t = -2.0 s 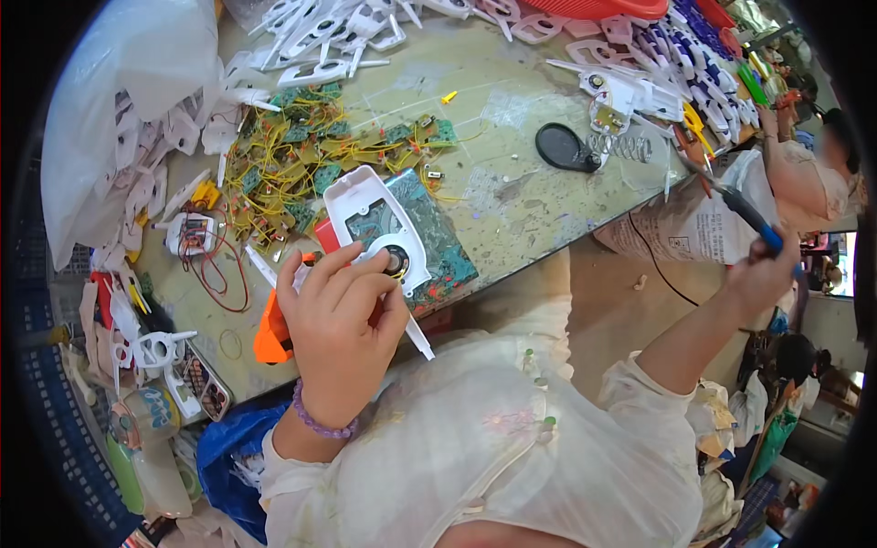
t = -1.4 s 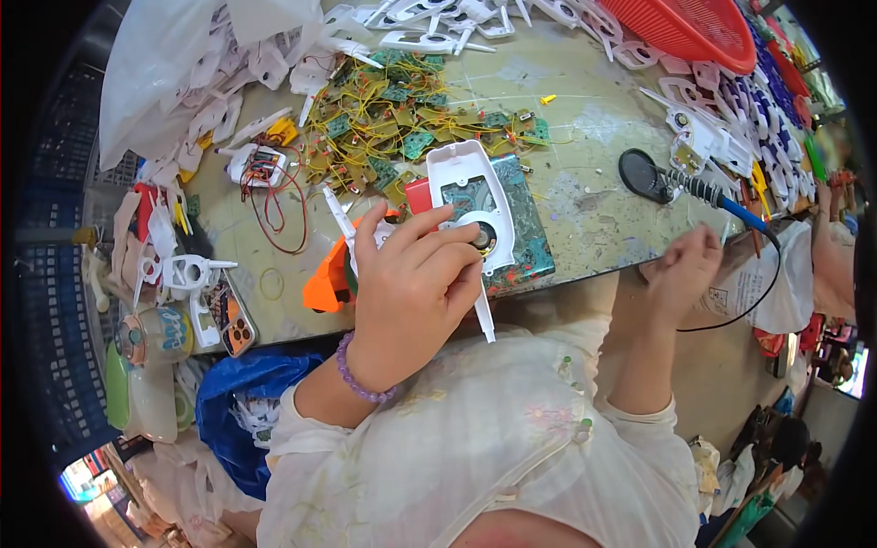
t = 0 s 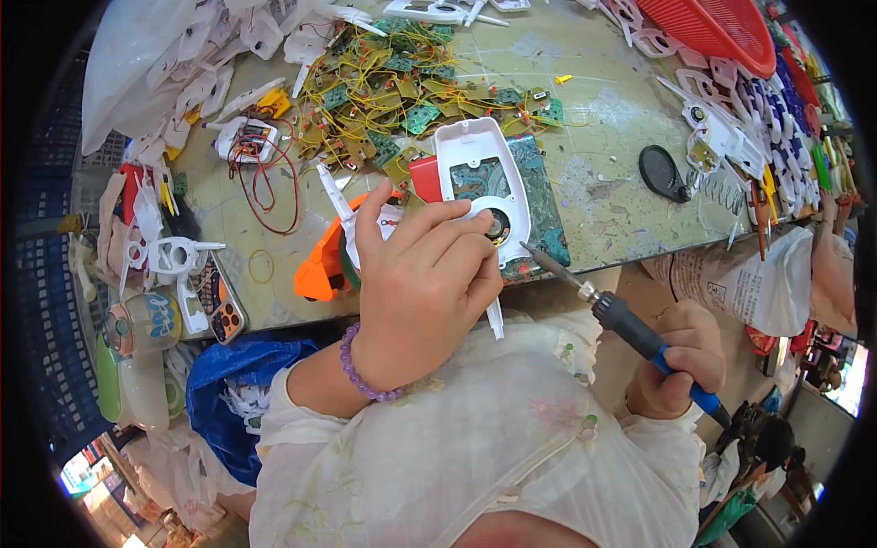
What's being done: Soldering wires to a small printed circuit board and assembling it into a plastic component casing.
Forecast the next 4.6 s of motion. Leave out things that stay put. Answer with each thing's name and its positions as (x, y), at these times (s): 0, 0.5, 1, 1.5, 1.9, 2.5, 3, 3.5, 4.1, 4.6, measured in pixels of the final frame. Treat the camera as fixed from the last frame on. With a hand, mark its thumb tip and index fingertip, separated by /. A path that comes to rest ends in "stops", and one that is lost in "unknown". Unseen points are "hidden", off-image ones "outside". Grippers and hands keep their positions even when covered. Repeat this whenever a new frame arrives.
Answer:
blue and black soldering iron: (623, 323) (608, 317) (606, 315) (618, 321) (738, 243) (789, 263) (735, 203) stops
white front casing with speaker: hidden (484, 192) (483, 193) (482, 194) (482, 194) (481, 194) (488, 195) (480, 197) (386, 261) (387, 251)
right hand: (673, 391)/(672, 351) (657, 388)/(658, 346) (656, 395)/(655, 350) (665, 396)/(668, 355) (774, 295)/(764, 272) (818, 282)/(807, 278) (734, 233)/(737, 231) (564, 227)/(548, 207) (444, 284)/(383, 218) (392, 294)/(404, 212)

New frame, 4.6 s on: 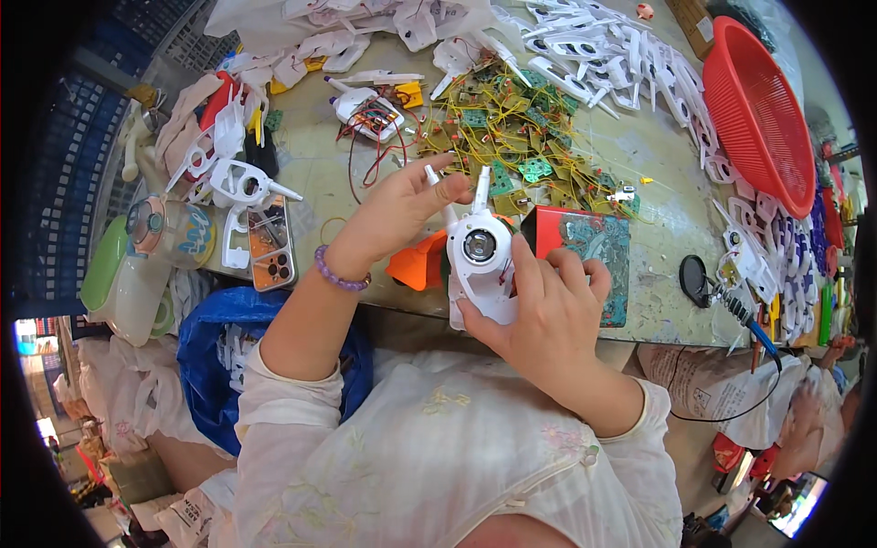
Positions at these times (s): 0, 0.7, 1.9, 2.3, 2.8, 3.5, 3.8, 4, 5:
white front casing with speaker: (484, 267) (458, 296) hidden hidden hidden hidden hidden hidden hidden
white back casing with antenna: (463, 299) (499, 277) hidden hidden hidden hidden hidden hidden hidden
blue woven bag of parts: (247, 359) (247, 359) (263, 378) (258, 366) (246, 366) (234, 365) stops
left hand: (466, 183)/(449, 164) (487, 206)/(481, 211) (213, 358)/(214, 359) (212, 383)/(191, 372) (216, 302)/(204, 282) (363, 294)/(369, 267) (337, 97)/(340, 93) (334, 73)/(337, 68) (353, 92)/(358, 82)
right hand: (477, 304)/(524, 240) (510, 347)/(547, 291) (297, 337)/(330, 356) (309, 311)/(338, 329) (290, 344)/(320, 343) (461, 385)/(451, 361) (602, 338)/(598, 330) (626, 309)/(626, 300) (626, 301)/(637, 286)

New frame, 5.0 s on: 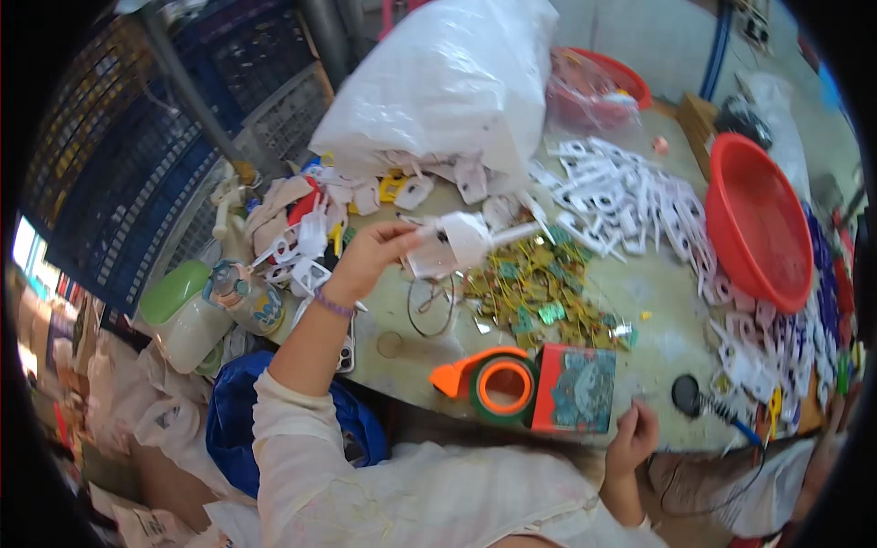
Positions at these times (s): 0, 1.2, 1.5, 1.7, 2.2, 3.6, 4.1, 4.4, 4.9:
white back casing with antenna: (449, 244) (522, 387) (509, 358) (512, 360) (510, 375) (513, 369) (513, 367) (520, 372) (522, 366)
small circuit board with yellow wires: hidden hidden hidden hidden (580, 251) (573, 373) stops
left hand: (413, 241)/(417, 232) (478, 407)/(480, 399) (503, 400)/(501, 395) (506, 400)/(503, 394) (513, 375)/(514, 337) (506, 403)/(524, 401) (517, 409)/(535, 393) (538, 402)/(544, 390) (542, 401)/(546, 389)
right hand: (616, 413)/(626, 400) (568, 370)/(580, 338) (535, 314)/(540, 280) (569, 277)/(562, 264) (590, 249)/(585, 240) (564, 424)/(569, 410) (540, 420)/(542, 408) (553, 400)/(563, 388) (557, 401)/(577, 374)

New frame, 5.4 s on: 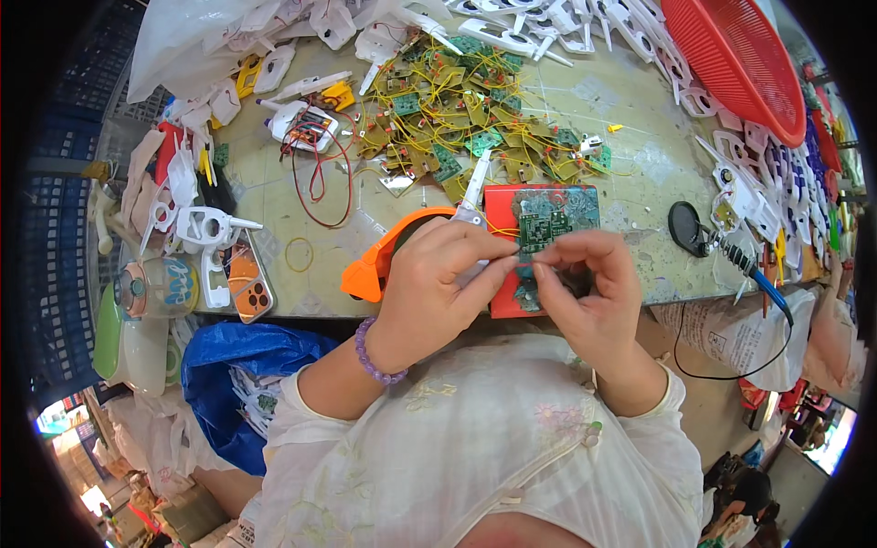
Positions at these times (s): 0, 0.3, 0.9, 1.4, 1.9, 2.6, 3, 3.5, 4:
blue and black soldering iron: (747, 266) (747, 266) (747, 266) (747, 266) (749, 264) (697, 345) (614, 342) (608, 340) (596, 348)
right hand: (537, 275)/(554, 249) (511, 336)/(501, 326) (542, 253)/(548, 230) (544, 286)/(557, 266) (769, 281)/(771, 276) (727, 406)/(726, 391) (632, 407)/(635, 379) (624, 399)/(632, 379) (601, 405)/(613, 394)

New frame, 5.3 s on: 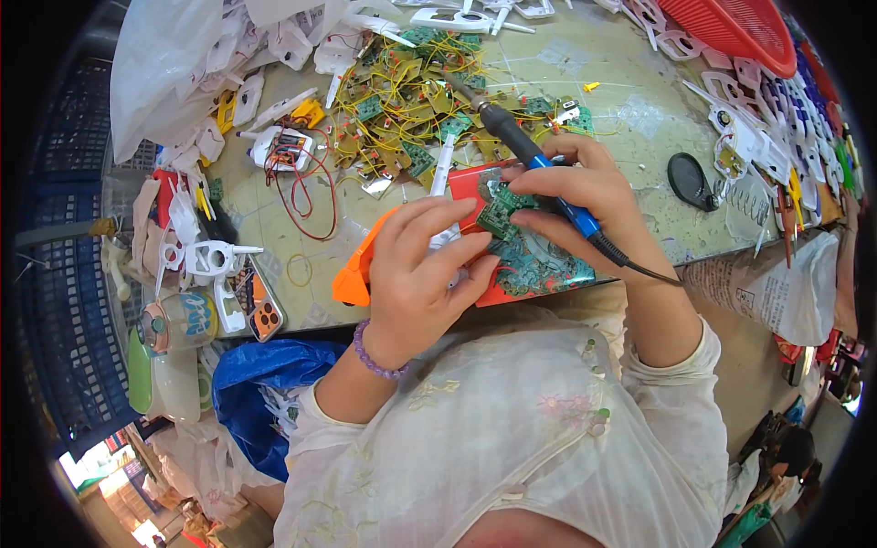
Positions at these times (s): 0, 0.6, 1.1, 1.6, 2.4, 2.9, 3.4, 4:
blue and black soldering iron: (514, 137) (518, 133) (515, 133) (508, 135) (518, 134) (627, 289) (608, 294) (608, 292)
left hand: (481, 256)/(480, 244) (475, 272)/(473, 263) (463, 274)/(457, 252) (463, 261)/(471, 254) (478, 251)/(478, 242) stops
right hand: (528, 217)/(518, 183) (525, 214)/(518, 178) (525, 212)/(516, 177) (519, 216)/(508, 183) (516, 215)/(507, 175) (680, 348)/(670, 309) (653, 337)/(643, 312) (655, 330)/(644, 312)

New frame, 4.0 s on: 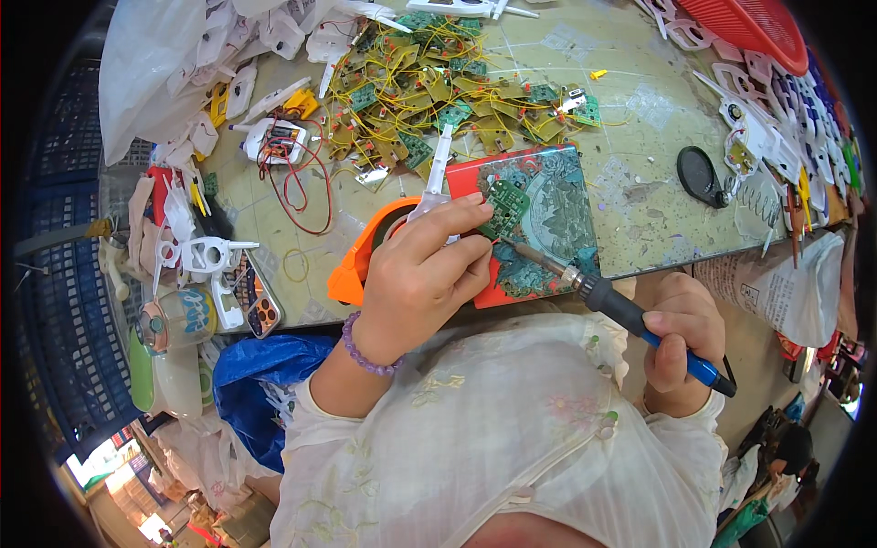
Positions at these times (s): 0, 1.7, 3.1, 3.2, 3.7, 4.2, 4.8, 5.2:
blue and black soldering iron: (618, 307) (622, 306) (775, 219) stops
white back casing with antenna: (430, 211) (430, 211) (430, 211) (430, 211) (430, 211) (428, 270) (412, 290) (412, 290)
small circuit board with yellow wires: (503, 208) (500, 208) (514, 212) (512, 213) (462, 199) (390, 239) (407, 258) (396, 238)
left hand: (481, 254)/(479, 244) (484, 250)/(481, 241) (495, 251)/(490, 224) (495, 246)/(491, 216) (463, 223)/(455, 166) (383, 261)/(376, 195) (433, 253)/(421, 215) (431, 228)/(426, 215)
right hand: (663, 339)/(652, 319) (663, 336)/(651, 317) (801, 208)/(785, 213) (798, 208)/(783, 212) (678, 254)/(699, 241) (471, 249)/(449, 214) (470, 255)/(439, 236) (514, 26)/(513, 22)

